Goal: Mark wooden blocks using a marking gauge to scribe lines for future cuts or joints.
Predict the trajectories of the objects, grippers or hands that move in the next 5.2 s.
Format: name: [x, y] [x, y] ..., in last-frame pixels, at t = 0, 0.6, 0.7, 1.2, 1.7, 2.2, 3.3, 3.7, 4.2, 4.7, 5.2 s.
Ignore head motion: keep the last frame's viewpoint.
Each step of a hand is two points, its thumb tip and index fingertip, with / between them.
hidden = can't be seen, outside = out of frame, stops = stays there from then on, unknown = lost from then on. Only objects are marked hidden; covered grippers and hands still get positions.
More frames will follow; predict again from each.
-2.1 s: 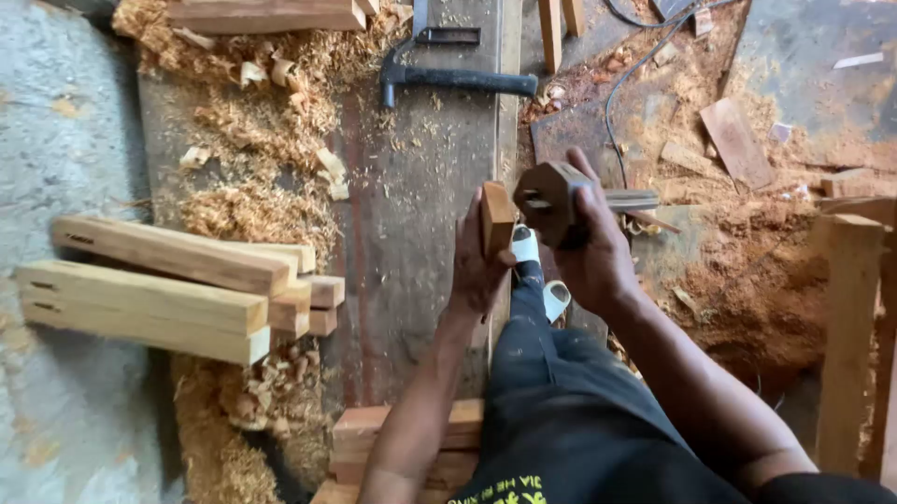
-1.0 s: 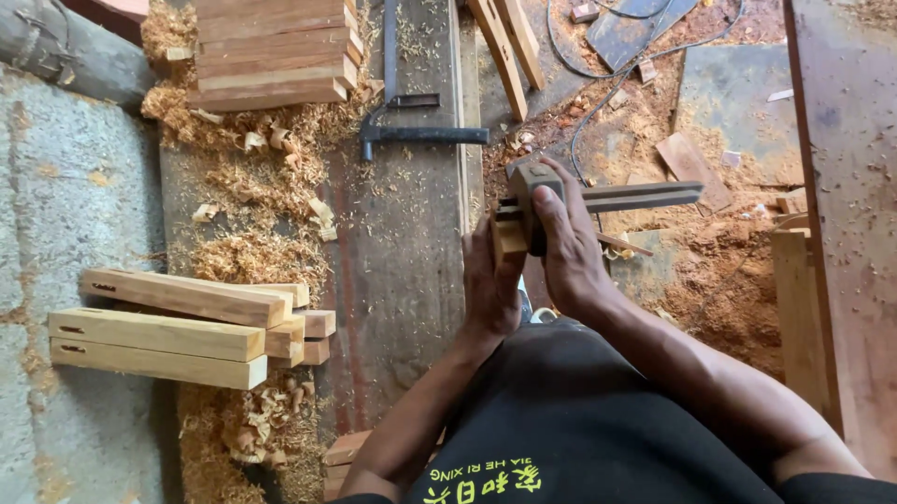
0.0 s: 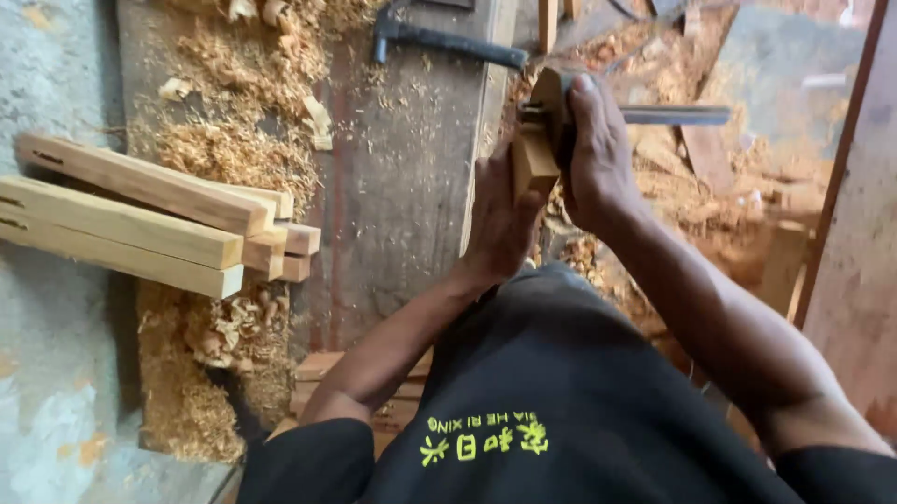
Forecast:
wooden marking gauge with twin beams: [558, 115] [592, 63] [585, 79] [499, 142] [493, 215] [498, 252] [498, 236] [498, 239] [509, 267] [611, 194] [560, 140]
slotted reddish wooden block: [533, 165] [446, 158] [441, 170] [437, 204] [448, 231] [464, 227] [450, 214] [467, 219] [467, 222] [480, 145] [473, 150]
left hand: [529, 195]/[514, 134] [486, 95]/[410, 53] [458, 84]/[402, 80] [461, 227]/[426, 172] [426, 237]/[439, 255] [471, 211]/[496, 222] [445, 206]/[474, 218] [463, 205]/[480, 220] [454, 212]/[477, 220] [493, 190]/[478, 185] [480, 197]/[458, 175]
right hand: [585, 79]/[557, 106] [628, 38]/[589, 40] [614, 58]/[578, 54] [482, 161]/[494, 104] [469, 257]/[497, 165] [502, 248]/[484, 203] [498, 238]/[489, 203] [492, 225]/[484, 194] [508, 268]/[492, 222] [620, 185]/[623, 169] [575, 131]/[572, 107]

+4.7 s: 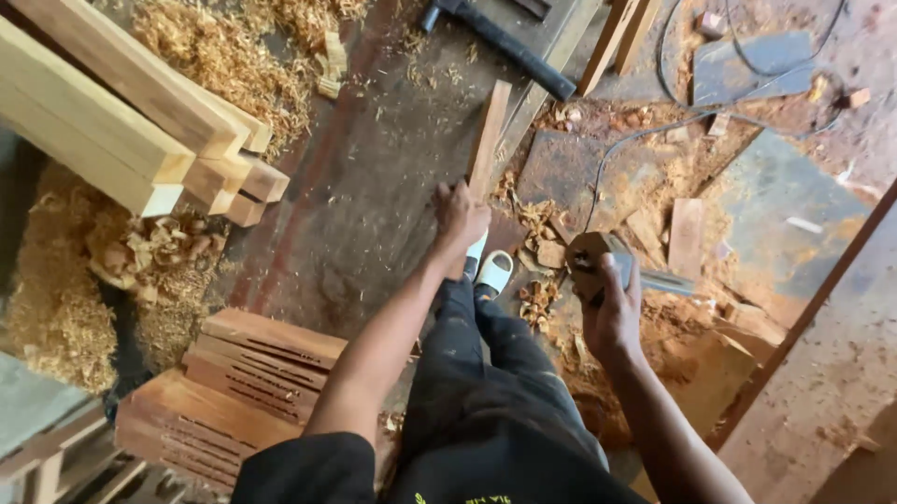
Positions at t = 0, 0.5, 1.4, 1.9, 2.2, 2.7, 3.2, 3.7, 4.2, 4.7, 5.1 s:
wooden marking gauge with twin beams: [600, 265] [568, 187] [507, 121] [516, 108] [507, 114] [509, 103] [513, 100] [568, 161] [479, 176] [450, 233] [464, 225]
slotted reddish wooden block: [485, 157] [476, 159] [466, 173] [469, 173] [467, 162] [467, 165] [465, 168] [457, 123] [436, 160] [430, 196] [431, 229]
left hand: [480, 209]/[467, 197] [465, 211]/[451, 178] [459, 189]/[462, 154] [464, 203]/[463, 156] [464, 195]/[465, 145] [462, 202]/[463, 152] [460, 200]/[460, 152] [444, 163]/[441, 123] [416, 180]/[434, 118] [399, 190]/[427, 151] [394, 216]/[417, 188]
right hand: [612, 260]/[621, 243] [587, 184]/[593, 159] [506, 126]/[527, 101] [517, 114]/[540, 90] [507, 125]/[531, 99] [510, 110]/[533, 85] [515, 104]/[537, 81] [589, 172]/[615, 145] [505, 188]/[523, 135] [452, 246]/[482, 188] [479, 236]/[499, 188]

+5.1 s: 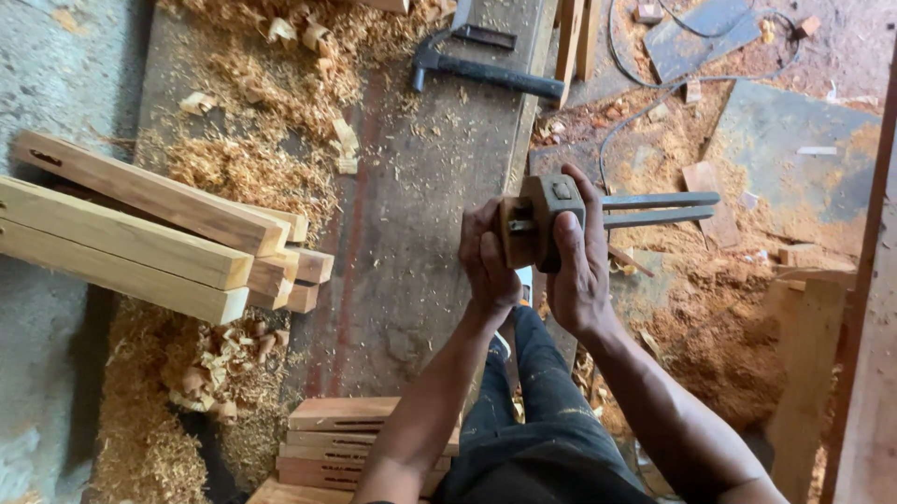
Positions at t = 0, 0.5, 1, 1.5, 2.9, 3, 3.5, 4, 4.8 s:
wooden marking gauge with twin beams: [554, 216] [563, 226] [560, 236] [556, 313] [557, 422] [562, 420] [563, 427] [553, 418] [569, 452]
slotted reddish wooden block: [517, 234] [527, 254] [522, 250] [499, 306] [506, 339] [507, 340] [508, 341] [510, 335] [497, 336]
left hand: [479, 233]/[492, 201] [500, 258]/[508, 240] [490, 247]/[499, 223] [484, 276]/[523, 268] [510, 337]/[517, 337] [514, 338]/[518, 338] [515, 341]/[519, 341] [515, 339]/[516, 335] [503, 339]/[511, 341]
right hand: [575, 217]/[574, 172] [586, 229]/[586, 179] [587, 246]/[582, 190] [589, 324]/[572, 263] [563, 421]/[550, 367] [565, 416]/[552, 365] [568, 420]/[555, 369] [552, 414]/[546, 361] [583, 450]/[557, 398]

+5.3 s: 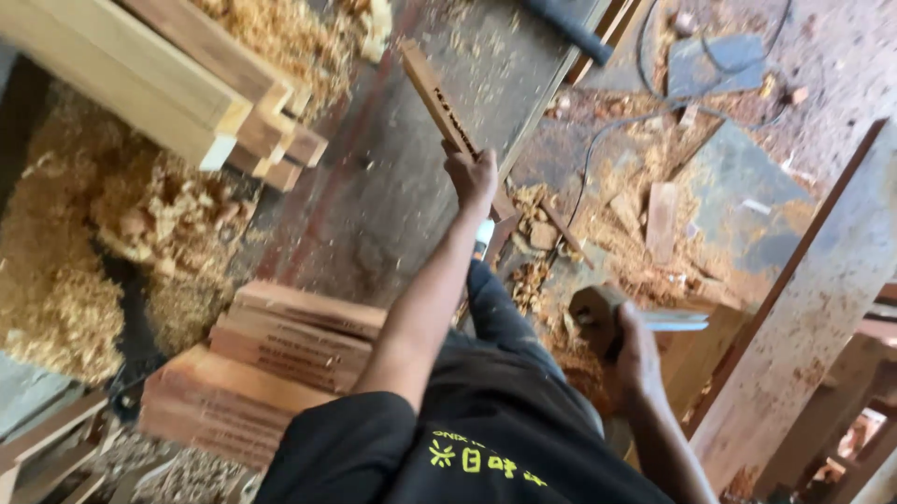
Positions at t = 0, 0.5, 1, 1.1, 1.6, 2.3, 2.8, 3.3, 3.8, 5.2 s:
wooden marking gauge with twin beams: [600, 318] [631, 279] [643, 245] [639, 236] [539, 272] [525, 316] [549, 299] [552, 275] [529, 191] [513, 153]
slotted reddish wooden block: [454, 129] [481, 15] [487, 6] stops
slotted reddish wooden block: [315, 308] [315, 308] [315, 308] [315, 308] [318, 316] [379, 243] [424, 205] [446, 218] [465, 251] [469, 243]
left hand: [487, 154]/[456, 139] [523, 42]/[477, 40] [502, 74]/[460, 68] [482, 167]/[468, 157] [383, 331]/[341, 330] [416, 266]/[361, 240] [439, 203]/[436, 207] [455, 230]/[435, 178] [479, 255]/[467, 203] [487, 235]/[472, 186]
right hand: [626, 302]/[612, 292] [655, 264]/[633, 254] [671, 230]/[652, 211] [671, 223]/[648, 201] [570, 255]/[526, 254] [552, 286]/[525, 297] [585, 287]/[550, 287] [595, 263]/[570, 247] [545, 184]/[551, 166] [515, 145]/[523, 130]

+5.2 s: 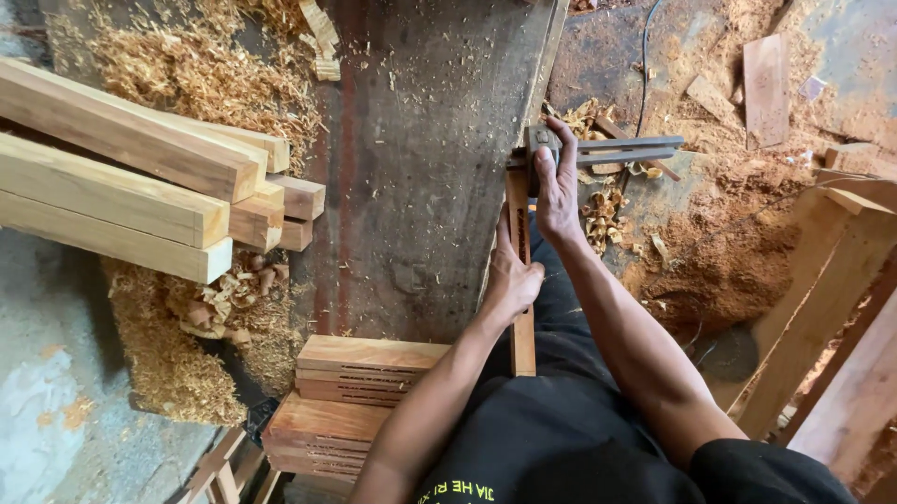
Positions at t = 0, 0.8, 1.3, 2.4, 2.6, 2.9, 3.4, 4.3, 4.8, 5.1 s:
wooden marking gauge with twin beams: [544, 157] [537, 144] [680, 210] [628, 330] [615, 328] [601, 358] [576, 447] [573, 431] [571, 437] [564, 362]
slotted reddish wooden block: [520, 266] [518, 263] [460, 237] [469, 296] [461, 375] [469, 337] [516, 353] [514, 381] [516, 425] [523, 438]
left hand: [536, 264]/[505, 204] [534, 266]/[504, 207] [479, 233]/[435, 172] [442, 255]/[461, 234] [455, 361]/[420, 266] [468, 338]/[458, 283] [522, 368]/[532, 332] [505, 408]/[507, 341] [499, 467]/[508, 375] [500, 482]/[509, 384]
right hand: [543, 150]/[549, 120] [547, 130]/[551, 104] [707, 199]/[718, 167] [678, 332]/[658, 286] [670, 338]/[647, 285] [665, 376]/[639, 301] [618, 479]/[607, 385] [584, 459]/[584, 365] [582, 466]/[582, 375] [594, 376]/[592, 297]

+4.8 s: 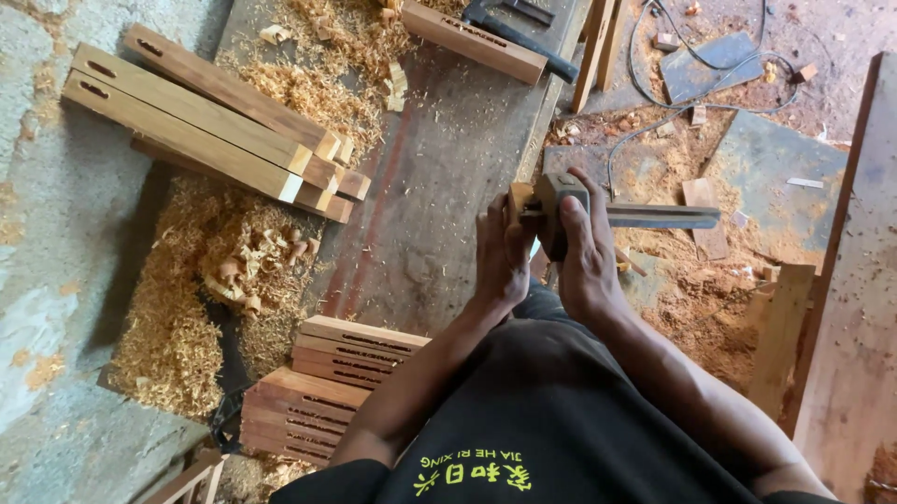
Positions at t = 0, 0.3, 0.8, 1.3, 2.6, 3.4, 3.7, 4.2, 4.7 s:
wooden marking gauge with twin beams: [562, 211] [557, 186] [552, 202] [549, 188] [536, 247] [532, 249] [553, 284] [606, 243] [582, 161]
slotted reddish wooden block: [523, 217] [527, 226] [519, 223] [512, 230] [501, 241] [502, 244] [500, 245] [511, 217] [513, 189]
left hand: [511, 232]/[518, 193] [511, 243]/[519, 200] [525, 242]/[516, 217] [533, 262]/[504, 193] [517, 231]/[519, 248] [514, 238]/[514, 249] [512, 236]/[511, 249] [523, 233]/[515, 216] [508, 223]/[502, 183]
right hand: [570, 201]/[569, 173] [577, 161]/[575, 146] [562, 182]/[559, 154] [552, 178]/[556, 159] [536, 232]/[533, 209] [532, 233]/[529, 212] [562, 270]/[553, 243] [637, 233]/[633, 213] [593, 160]/[604, 141]

